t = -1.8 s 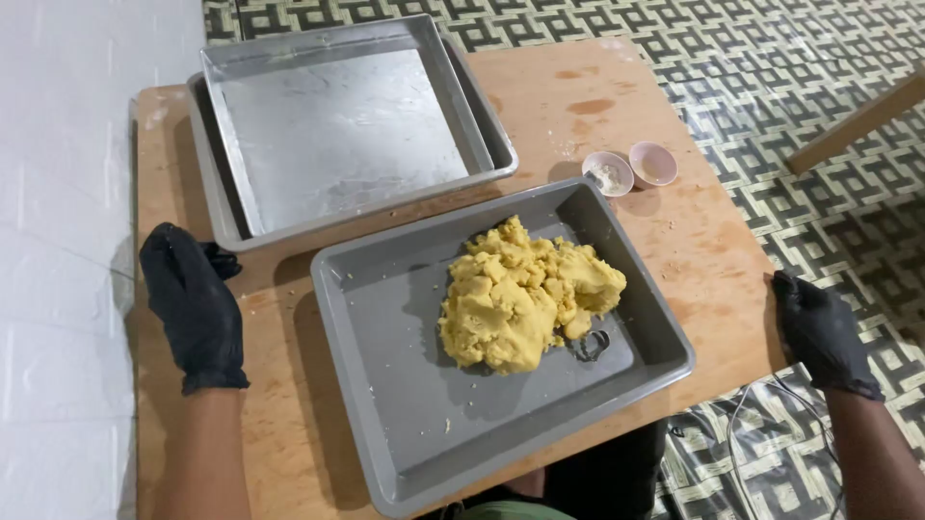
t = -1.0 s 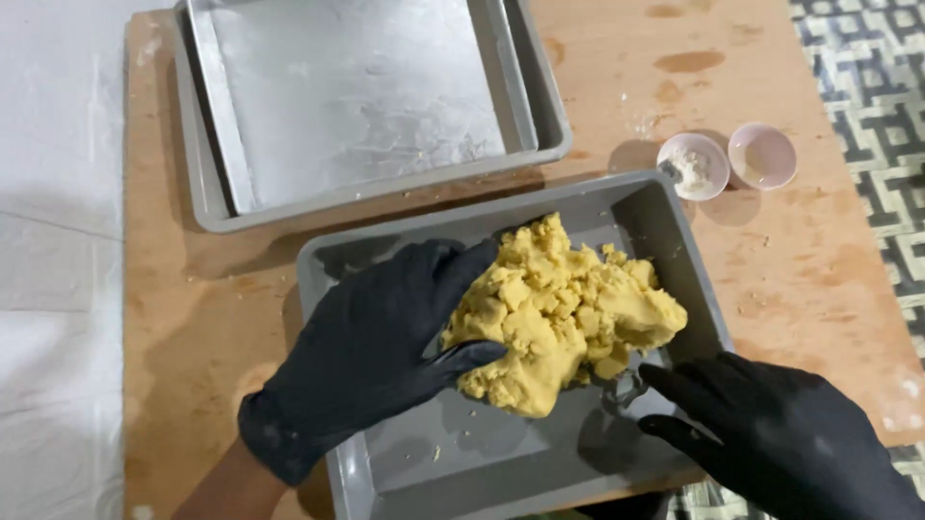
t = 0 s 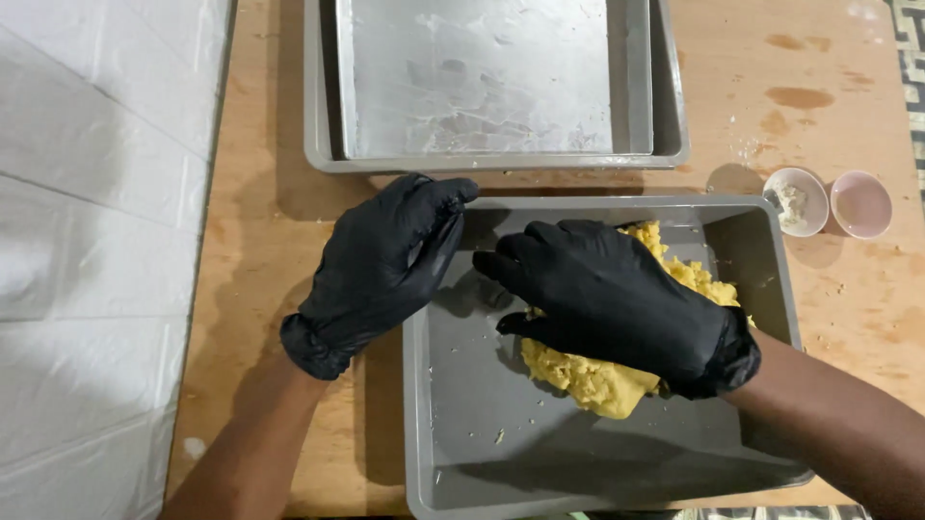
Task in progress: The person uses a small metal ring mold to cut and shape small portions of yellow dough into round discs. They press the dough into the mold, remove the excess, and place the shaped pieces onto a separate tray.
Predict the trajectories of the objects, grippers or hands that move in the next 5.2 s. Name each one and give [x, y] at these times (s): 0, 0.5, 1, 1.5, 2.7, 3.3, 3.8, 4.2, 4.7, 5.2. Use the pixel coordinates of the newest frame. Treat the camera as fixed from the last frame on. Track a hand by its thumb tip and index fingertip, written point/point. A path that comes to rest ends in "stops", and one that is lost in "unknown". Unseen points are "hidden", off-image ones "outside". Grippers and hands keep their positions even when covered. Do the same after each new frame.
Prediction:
small metal ring mold: [496, 295] [491, 290] [505, 270] [492, 276] hidden hidden hidden hidden hidden [473, 283]
left hand: [454, 219]/[474, 194] [487, 317]/[482, 279] [508, 295]/[514, 237] [493, 290]/[499, 242] [486, 300]/[477, 250] [484, 298]/[468, 268] [464, 271]/[474, 266] [462, 252]/[458, 260] [460, 265]/[469, 267] [452, 279]/[463, 263]
right hand: [519, 322]/[487, 263] [631, 299]/[597, 257] [612, 312]/[590, 280] [618, 312]/[600, 286] [503, 281]/[473, 262] [522, 272]/[505, 253] [512, 281]/[494, 251] [484, 276]/[457, 251] [496, 294]/[464, 265] [524, 295]/[497, 280]

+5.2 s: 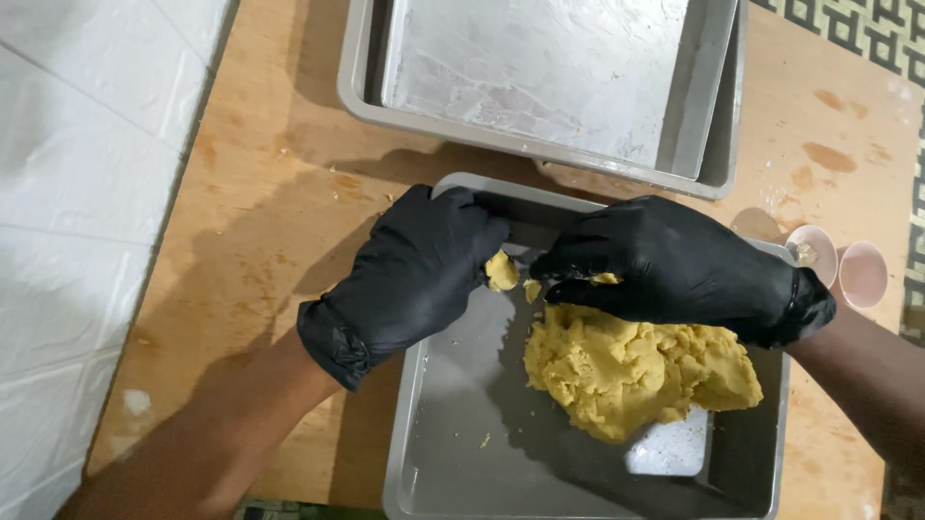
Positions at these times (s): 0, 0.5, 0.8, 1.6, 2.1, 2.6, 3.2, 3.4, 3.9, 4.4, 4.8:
left hand: [474, 262]/[490, 248] [470, 253]/[512, 222] [514, 314]/[507, 237] [504, 284]/[490, 248] [501, 285]/[489, 247] [504, 282]/[487, 253] [508, 282]/[493, 246] [509, 280]/[483, 258] [502, 282]/[486, 256] [503, 272]/[485, 256] [496, 273]/[490, 254]
right hand: [557, 299]/[529, 275] [557, 297]/[516, 243] [555, 290]/[517, 241] [565, 282]/[544, 245] [556, 298]/[563, 268] [559, 295]/[572, 269] [564, 300]/[571, 282] [551, 291]/[577, 270] [557, 291]/[567, 264] [558, 276]/[578, 256] [556, 284]/[565, 261]

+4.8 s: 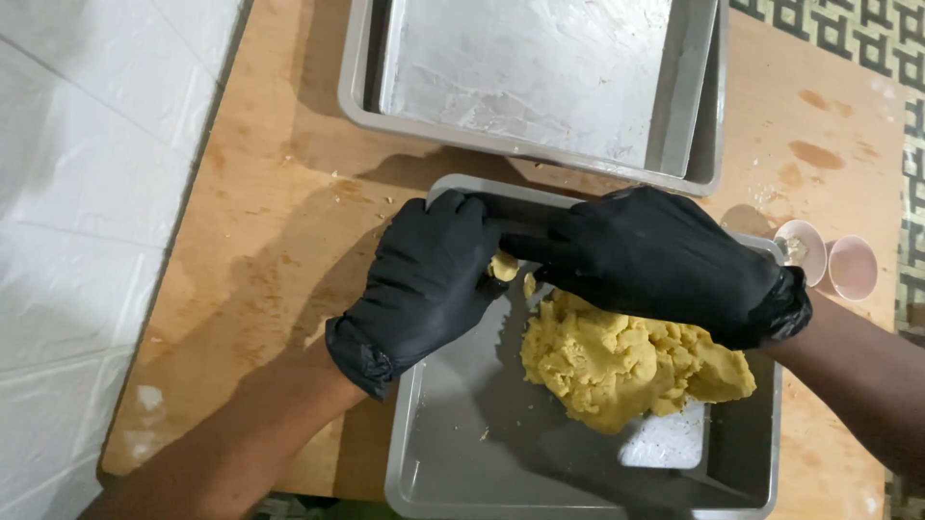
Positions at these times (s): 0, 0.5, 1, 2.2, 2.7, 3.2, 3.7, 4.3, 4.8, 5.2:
small metal ring mold: [502, 267] [502, 262] [503, 263] [506, 264] [508, 263] [506, 264] [504, 266] [520, 256] [609, 313] [605, 307]
small piece of yellow dough: [503, 266] [505, 260] [507, 263] [506, 263] [509, 262] [507, 262] [507, 263] [523, 255] [609, 311] [605, 305]
left hand: [493, 266]/[487, 247] [500, 272]/[503, 241] [481, 278]/[492, 242] [513, 332]/[518, 259] [479, 287]/[484, 257] [472, 260]/[479, 254] [476, 263]/[475, 260] [492, 246]/[487, 230] [567, 295]/[623, 267] [596, 310]/[633, 283]
right hand: [550, 275]/[559, 254] [554, 289]/[564, 265] [547, 287]/[515, 238] [502, 281]/[474, 237] [500, 288]/[465, 200] [502, 275]/[466, 199] [521, 284]/[460, 194] [534, 274]/[499, 222] [618, 347]/[612, 281] [616, 335]/[596, 272]

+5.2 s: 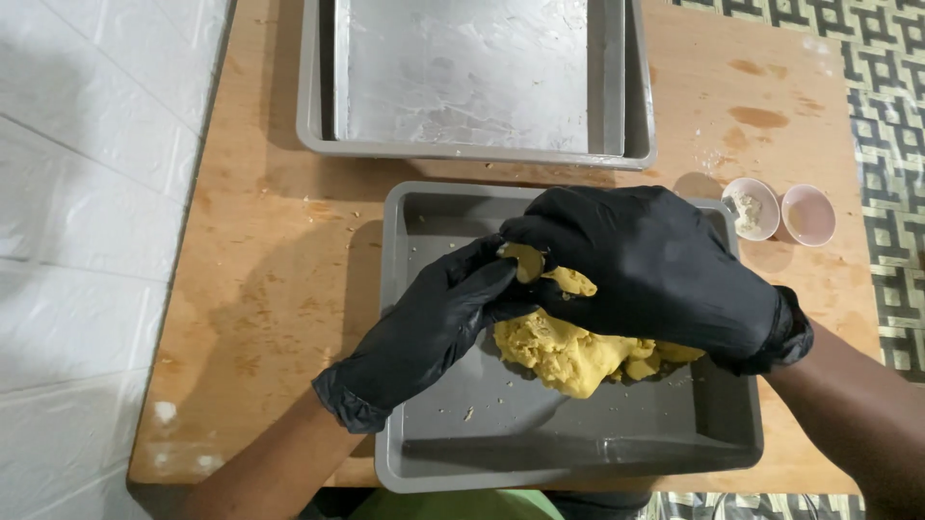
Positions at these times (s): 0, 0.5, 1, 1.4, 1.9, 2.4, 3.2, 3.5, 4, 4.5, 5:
small metal ring mold: [523, 263] [516, 263] [513, 267] [515, 277] [462, 401] [449, 377] stops
large lump of yellow dough: [590, 348] [590, 348] [590, 348] [590, 348] [590, 348] [590, 348] [590, 348] [590, 348] [590, 348] [598, 306] [603, 291]
small piece of yellow dough: [523, 261] [516, 262] [515, 266] [515, 277] [462, 399] [450, 375] stops
left hand: [512, 265]/[548, 240] [500, 286]/[524, 237] [502, 266]/[533, 227] [491, 270]/[521, 241] [435, 405]/[434, 324] [433, 372]/[433, 346] [433, 380]/[449, 355] [439, 380]/[450, 358] [444, 384]/[446, 337] [443, 382]/[451, 357] [410, 355]/[453, 313]
right hand: [538, 286]/[507, 233] [513, 286]/[495, 234] [514, 298]/[494, 237] [523, 305]/[490, 244] [476, 404]/[454, 373] [505, 420]/[480, 369] [497, 432]/[473, 385] [489, 434]/[466, 375] [502, 469]/[454, 372] [533, 360]/[492, 352] [517, 329]/[500, 323]

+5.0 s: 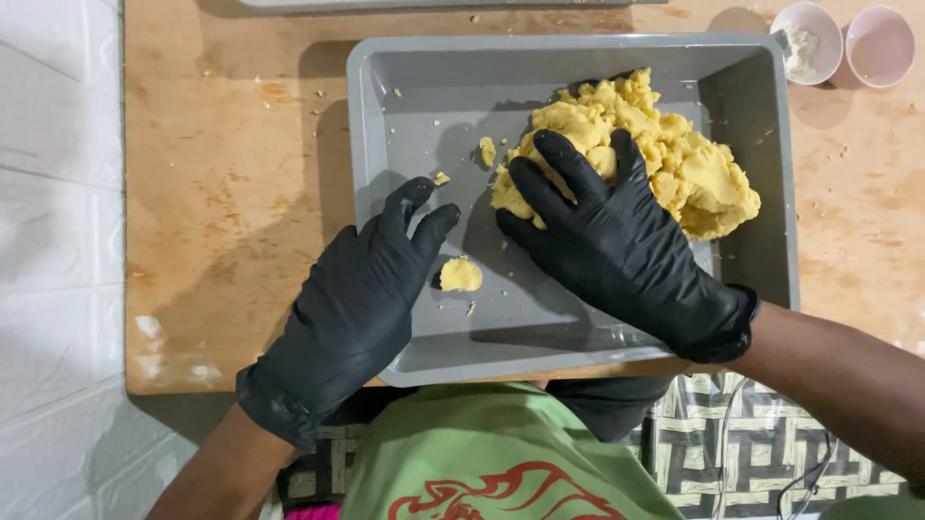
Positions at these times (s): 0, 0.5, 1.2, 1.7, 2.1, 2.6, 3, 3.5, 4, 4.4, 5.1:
large lump of yellow dough: [627, 156] [652, 149] [678, 143] [692, 145] [671, 152] stops
left hand: [405, 257]/[450, 205] [395, 260]/[439, 211] [392, 259]/[435, 206] [385, 259]/[427, 225] [378, 282]/[432, 238] [406, 287]/[440, 236] [444, 297]/[452, 234] [451, 288]/[439, 222] [458, 292]/[450, 219] [458, 287]/[448, 225] [460, 285]/[443, 227]
right hand: [526, 218]/[505, 213] [553, 185]/[531, 174] [556, 202]/[539, 163] [585, 140]/[557, 122] [616, 255]/[573, 238] [626, 282]/[591, 248] [512, 294]/[469, 257] [491, 322]/[450, 260] [490, 329]/[445, 279] [486, 321]/[444, 255] [483, 329]/[445, 241]

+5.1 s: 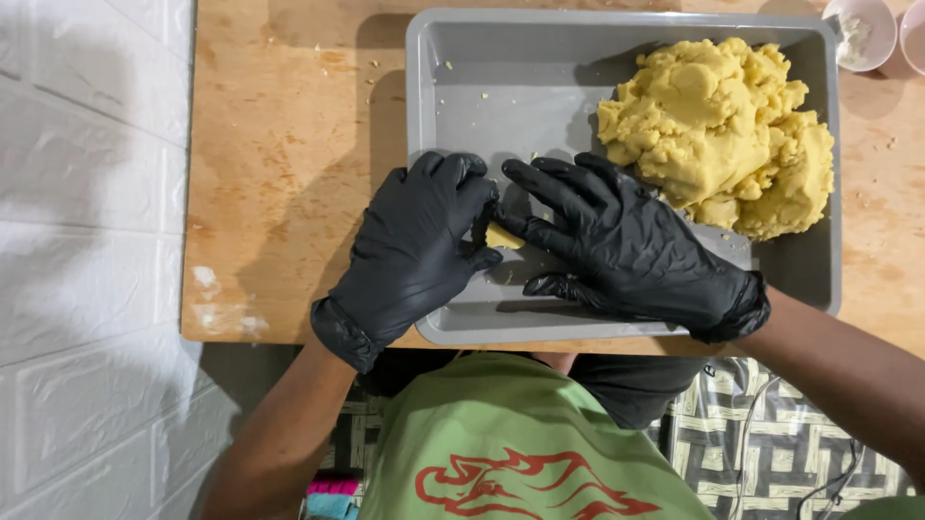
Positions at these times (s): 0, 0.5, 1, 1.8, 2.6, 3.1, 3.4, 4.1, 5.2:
left hand: [500, 259]/[489, 199] [490, 266]/[498, 191] [495, 265]/[491, 202] [495, 251]/[523, 212] [493, 252]/[526, 215] [492, 251]/[521, 225] [504, 239]/[518, 222] [496, 251]/[516, 230] [514, 251]/[519, 225]
right hand: [523, 300]/[493, 210] [532, 290]/[489, 237] [537, 280]/[496, 218] [565, 225]/[554, 201] [564, 222]/[564, 209] [564, 222]/[565, 209] [562, 221]/[565, 210] [561, 220]/[572, 213] [539, 284]/[540, 266]

